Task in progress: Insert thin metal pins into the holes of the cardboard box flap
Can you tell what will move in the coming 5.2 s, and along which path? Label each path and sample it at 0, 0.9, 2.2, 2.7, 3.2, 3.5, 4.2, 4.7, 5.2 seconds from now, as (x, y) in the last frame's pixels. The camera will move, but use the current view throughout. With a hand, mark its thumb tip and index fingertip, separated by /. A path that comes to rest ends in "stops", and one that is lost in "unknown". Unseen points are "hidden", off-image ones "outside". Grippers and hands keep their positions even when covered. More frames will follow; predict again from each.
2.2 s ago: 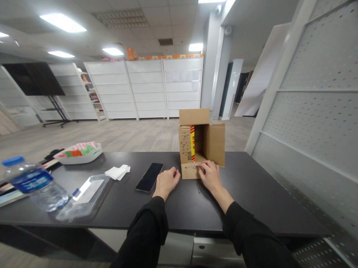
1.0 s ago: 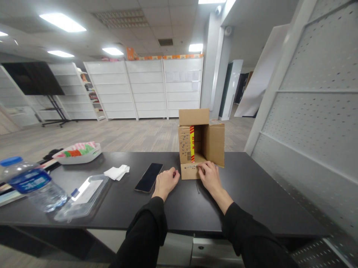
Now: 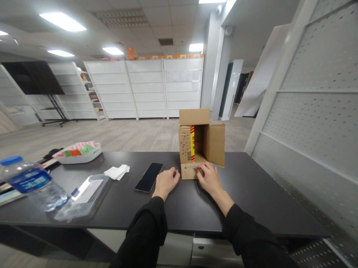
thin metal pin: (197, 188) hidden (205, 164) (203, 164) (201, 166) (201, 166) hidden hidden hidden
right hand: (200, 172)/(196, 170) (194, 187)/(191, 191) (206, 164)/(206, 163) (204, 165)/(203, 165) (202, 166)/(200, 167) (202, 167)/(201, 167) (199, 170)/(196, 167) (194, 173)/(190, 169) (190, 171)/(188, 169)

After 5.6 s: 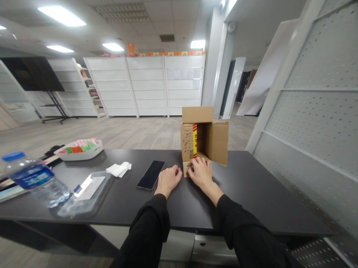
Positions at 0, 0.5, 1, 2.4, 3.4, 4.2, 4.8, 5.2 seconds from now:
thin metal pin: (189, 166) (189, 165) (189, 165) (191, 185) stops
right hand: (192, 167)/(191, 166) (191, 166)/(191, 166) (192, 167)/(190, 166) (196, 190)/(192, 192) (198, 175)/(194, 173) (195, 169)/(192, 165) stops

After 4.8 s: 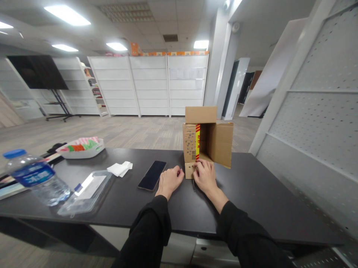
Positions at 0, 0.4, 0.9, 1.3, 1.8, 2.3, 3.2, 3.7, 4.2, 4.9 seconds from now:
thin metal pin: (195, 166) (195, 166) (195, 166) (197, 170) (196, 186) stops
right hand: (197, 170)/(194, 167) (197, 169)/(195, 168) (196, 167)/(195, 167) (198, 173)/(197, 173) (202, 191)/(199, 193) (200, 191)/(197, 193) (200, 192)/(197, 193) (201, 176)/(198, 175) (198, 169)/(196, 166) (198, 168)/(196, 167)

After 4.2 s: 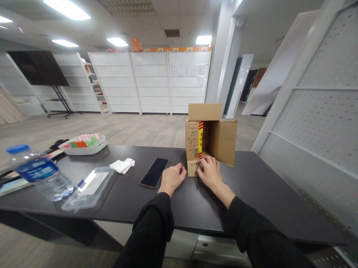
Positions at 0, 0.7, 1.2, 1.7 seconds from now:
thin metal pin: (199, 163) (198, 163) (199, 163) (201, 175)
right hand: (201, 167)/(199, 164) (200, 166)/(198, 165) (200, 166)/(199, 167) (204, 182)/(203, 184)

